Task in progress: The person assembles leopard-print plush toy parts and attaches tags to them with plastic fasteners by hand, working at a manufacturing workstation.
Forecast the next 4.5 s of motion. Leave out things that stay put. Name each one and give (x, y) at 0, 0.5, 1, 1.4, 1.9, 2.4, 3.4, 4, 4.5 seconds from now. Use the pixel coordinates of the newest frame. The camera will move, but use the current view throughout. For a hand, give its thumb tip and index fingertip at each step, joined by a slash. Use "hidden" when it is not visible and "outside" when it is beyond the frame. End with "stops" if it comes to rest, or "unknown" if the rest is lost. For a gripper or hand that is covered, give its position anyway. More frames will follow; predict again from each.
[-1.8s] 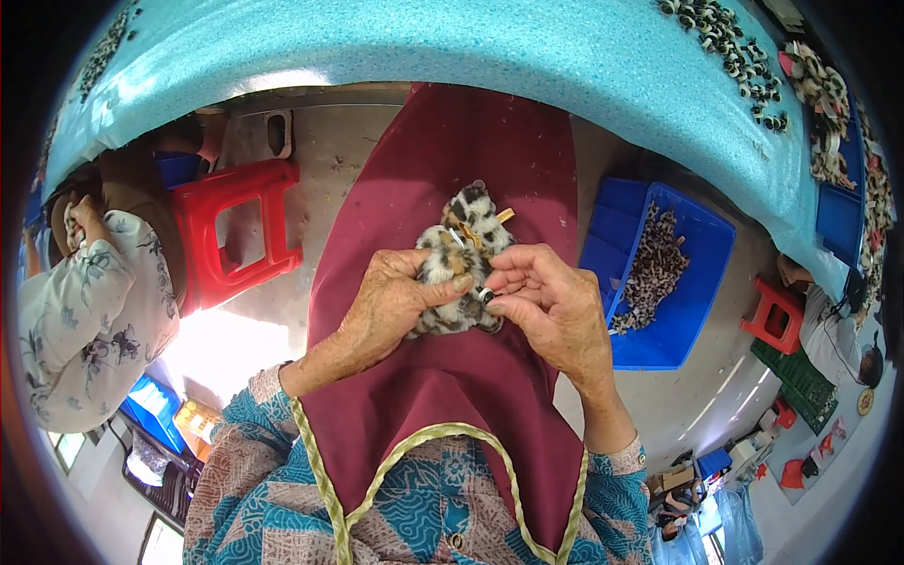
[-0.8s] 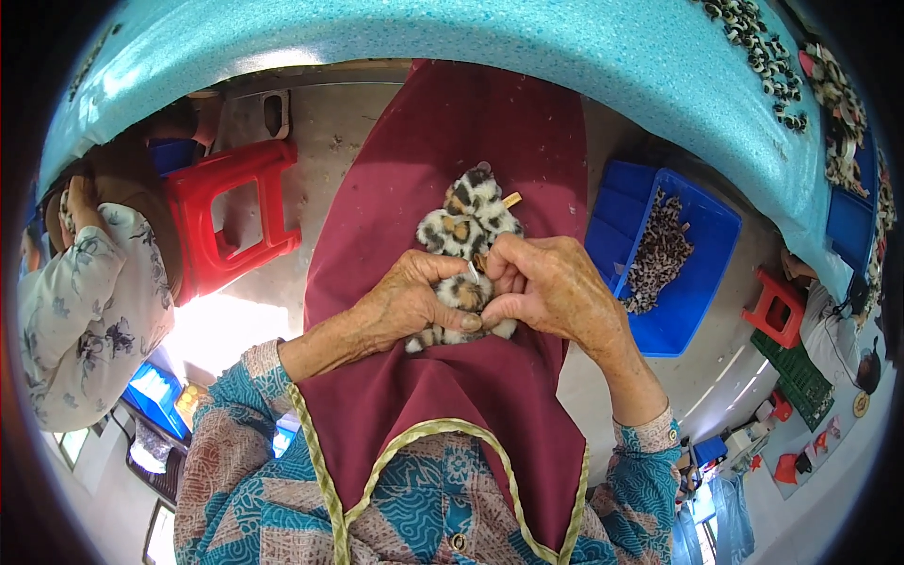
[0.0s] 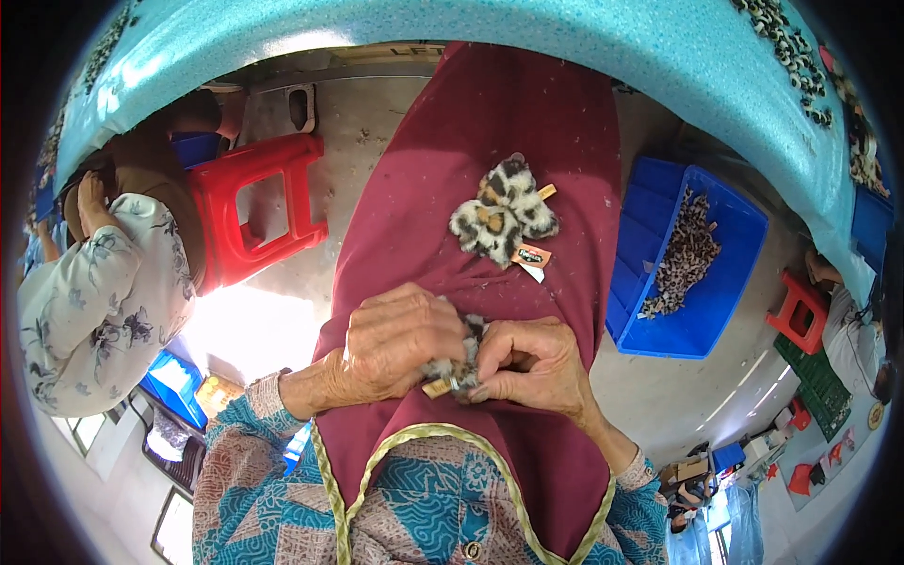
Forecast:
leopard-print plush toy piece: (458, 356) (459, 362) (471, 347) (475, 332) (459, 315) (460, 323) (459, 329) (461, 342) (453, 330)
leopard-print plush toy piece: (503, 212) (503, 212) (503, 212) (503, 212) (508, 210) (521, 254) (526, 138) stops
left hand: (450, 359)/(455, 352) (453, 356)/(442, 356) (451, 332)/(478, 326) (459, 325)/(473, 326) (437, 305)/(456, 305) (438, 312)/(457, 314) (435, 323)/(455, 320) (452, 346)/(460, 330) (451, 314)/(459, 301)
right hand: (472, 391)/(485, 378) (488, 382)/(496, 364) (507, 364)/(507, 352) (775, 137)/(772, 126) (530, 198)/(536, 159) (531, 243)/(525, 231) (513, 237)/(505, 226) (477, 301)/(478, 256) (477, 296)/(484, 252)

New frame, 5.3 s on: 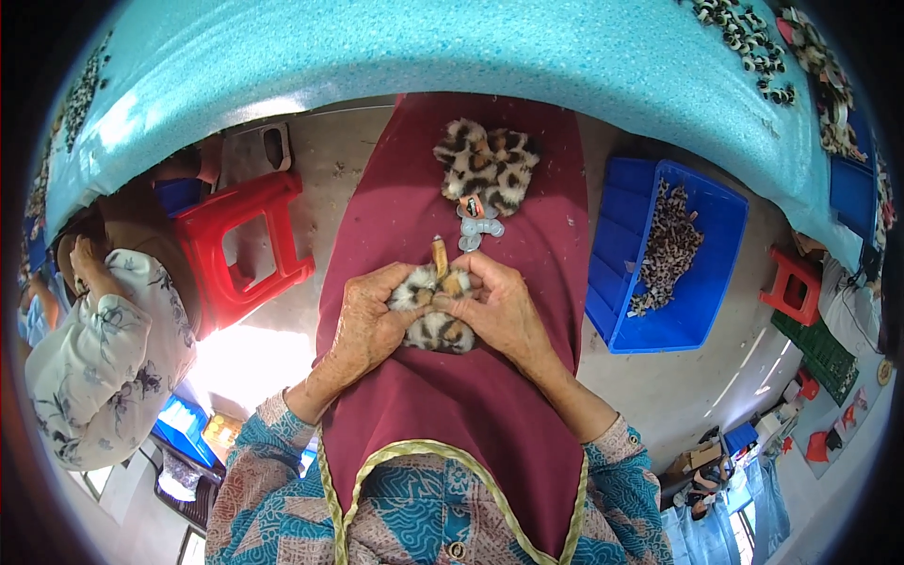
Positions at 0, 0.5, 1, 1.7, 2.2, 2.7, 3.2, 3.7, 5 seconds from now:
leopard-print plush toy piece: (436, 308) (428, 300) (427, 293) (428, 311) (434, 311) (438, 316) (433, 294) (425, 287) (431, 291)
black plastic toy eye: hidden hidden hidden (411, 310) (422, 310) hidden hidden hidden (422, 285)
black plastic toy nose: hidden hidden hidden hidden hidden hidden hidden outside (485, 280)
left hand: (428, 305)/(430, 277) (419, 293)/(422, 273) (418, 285)/(420, 265) (427, 324)/(435, 286) (437, 322)/(440, 288) (443, 337)/(443, 296) (429, 300)/(437, 282) (421, 295)/(425, 266) (437, 292)/(438, 264)
right hand: (436, 298)/(445, 280) (421, 300)/(429, 271) (439, 277)/(440, 251) (448, 281)/(453, 246) (462, 273)/(456, 246) (455, 291)/(453, 255) (662, 47)/(659, 26) outside (493, 288)/(481, 265)

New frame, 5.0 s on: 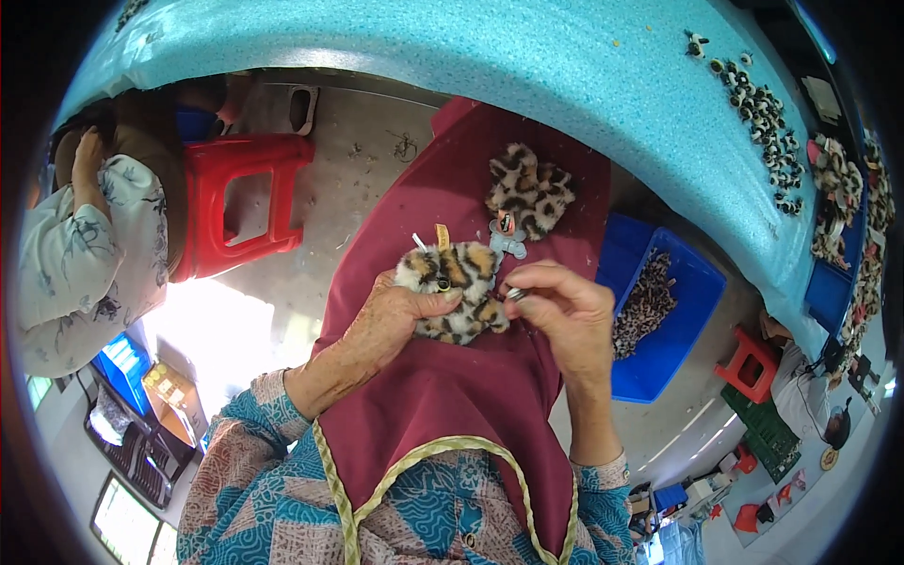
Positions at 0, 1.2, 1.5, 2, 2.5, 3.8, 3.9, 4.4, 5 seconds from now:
leopard-print plush toy piece: (451, 292) (452, 296) (455, 300) (466, 316) (456, 340) (431, 393) (432, 392) (425, 385) (429, 375)
black plastic toy eye: (444, 284) (451, 293) (457, 302) (459, 321) hidden hidden hidden hidden hidden
black plastic toy nose: (514, 294) (483, 310) (479, 310) (482, 336) hidden hidden hidden hidden hidden
translucent plastic washer: hidden hidden hidden hidden hidden hidden hidden (503, 275) (452, 346)
left hand: (459, 294)/(461, 268) (465, 305)/(469, 277) (472, 317)/(476, 292) (481, 343)/(491, 310) (461, 358)/(468, 319) (426, 415)/(445, 388) (423, 421)/(444, 389) (429, 404)/(437, 378) (438, 390)/(440, 358)
right hand: (519, 303)/(515, 279) (489, 317)/(493, 300) (486, 315)/(493, 298) (504, 326)/(509, 311) (483, 320)/(482, 306) (512, 305)/(505, 294) (509, 275)/(502, 266) (500, 280)/(502, 272) (463, 351)/(454, 332)

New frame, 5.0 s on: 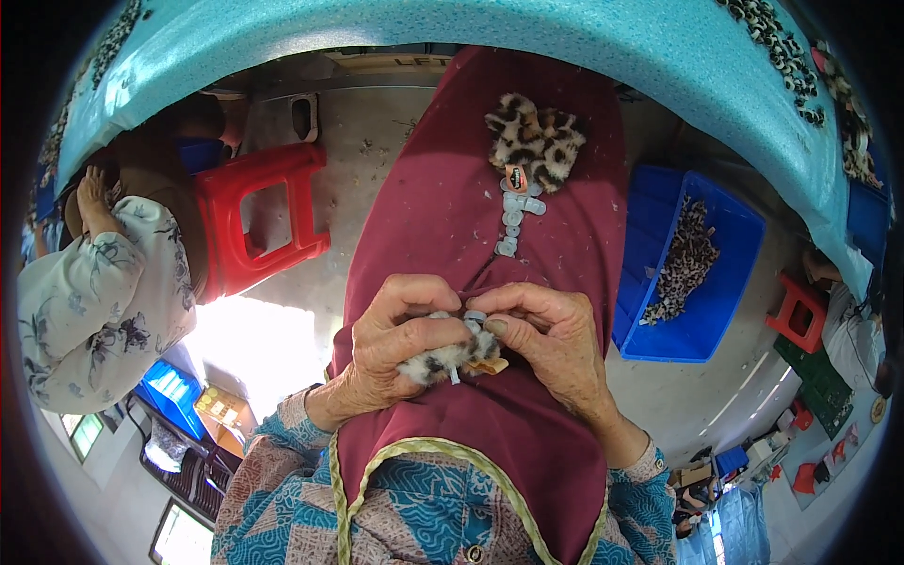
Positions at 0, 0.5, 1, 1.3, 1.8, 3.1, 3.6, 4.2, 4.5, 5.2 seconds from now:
leopard-print plush toy piece: (452, 352) (454, 324) (446, 278) (444, 277) (448, 271) (457, 339) (459, 328) (478, 297) (488, 296) (482, 289)
black plastic toy eye: hidden hidden hidden hidden hidden hidden hidden (485, 312) (505, 311) (509, 298)
left hand: (460, 367)/(462, 333) (454, 317)/(470, 281) (443, 268)/(438, 236) (444, 267)/(443, 242) (448, 263)/(440, 239) (436, 347)/(451, 326) (460, 357)/(465, 313) (472, 298)/(488, 280) (481, 327)/(498, 282) (465, 284)/(488, 282)
right hand: (487, 322)/(475, 303) (483, 304)/(484, 290) (449, 259)/(451, 249) (451, 255)/(450, 247) (449, 260)/(449, 248) (493, 327)/(489, 308) (496, 290)/(494, 284) (510, 285)/(501, 265) (523, 281)/(514, 262) (514, 263)/(499, 248)

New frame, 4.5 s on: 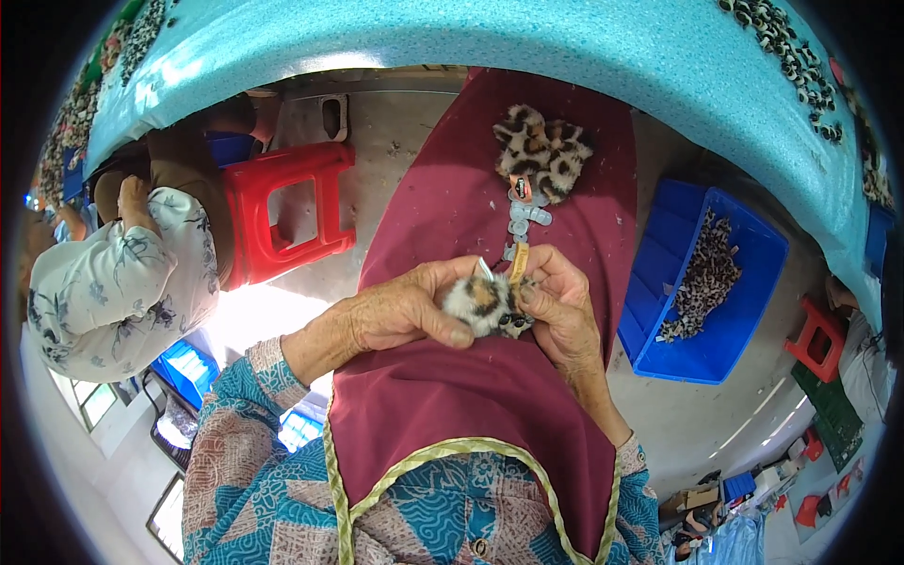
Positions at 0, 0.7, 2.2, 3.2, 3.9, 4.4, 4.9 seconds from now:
leopard-print plush toy piece: (489, 305) (484, 298) (452, 275) (461, 278) (487, 299) (488, 327) (448, 341)
black plastic toy eye: hidden hidden outside (487, 291) hidden hidden hidden
left hand: (478, 334)/(500, 292) (466, 292)/(491, 291) (449, 275)/(459, 273) (464, 270)/(480, 266) (476, 329)/(467, 311) (467, 351)/(480, 329) (431, 371)/(421, 362)
right hand: (523, 293)/(518, 273) (516, 274)/(504, 259) outside (498, 300)/(491, 270) (505, 312)/(510, 302) (510, 322)/(505, 293) (490, 380)/(482, 367)

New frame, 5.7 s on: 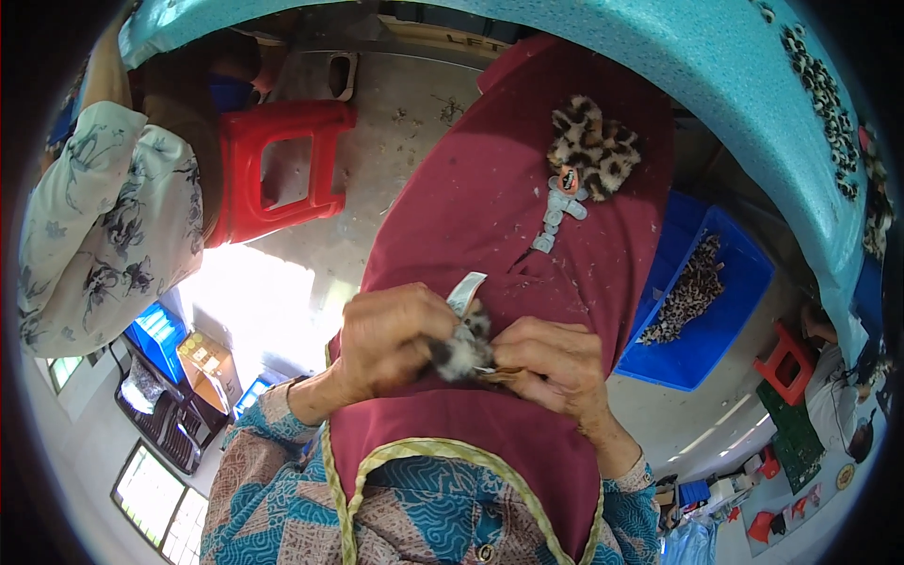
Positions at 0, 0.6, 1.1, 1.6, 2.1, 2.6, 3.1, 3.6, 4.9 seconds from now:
leopard-print plush toy piece: (462, 343) (496, 342) (497, 347) (494, 350) (490, 348) (484, 341) (481, 331) (471, 256) (453, 249)
translucent plastic washer: (581, 213) (577, 212) (584, 229) (552, 269) (487, 321) (490, 319) hidden hidden hidden
left hand: (437, 339)/(444, 333) (468, 334)/(477, 329) (465, 341)/(471, 336) (454, 345)/(470, 343) (454, 343)/(468, 337) (478, 333)/(473, 316) (477, 328)/(480, 302) (466, 258)/(470, 224) (444, 251)/(457, 220)
right hand: (499, 376)/(498, 354) (583, 220)/(585, 207) (588, 238)/(593, 217) (561, 265)/(555, 244) (498, 319)/(486, 309) (496, 321)/(487, 304) (490, 309)/(504, 304) (477, 256)/(486, 232) (487, 241)/(483, 230)

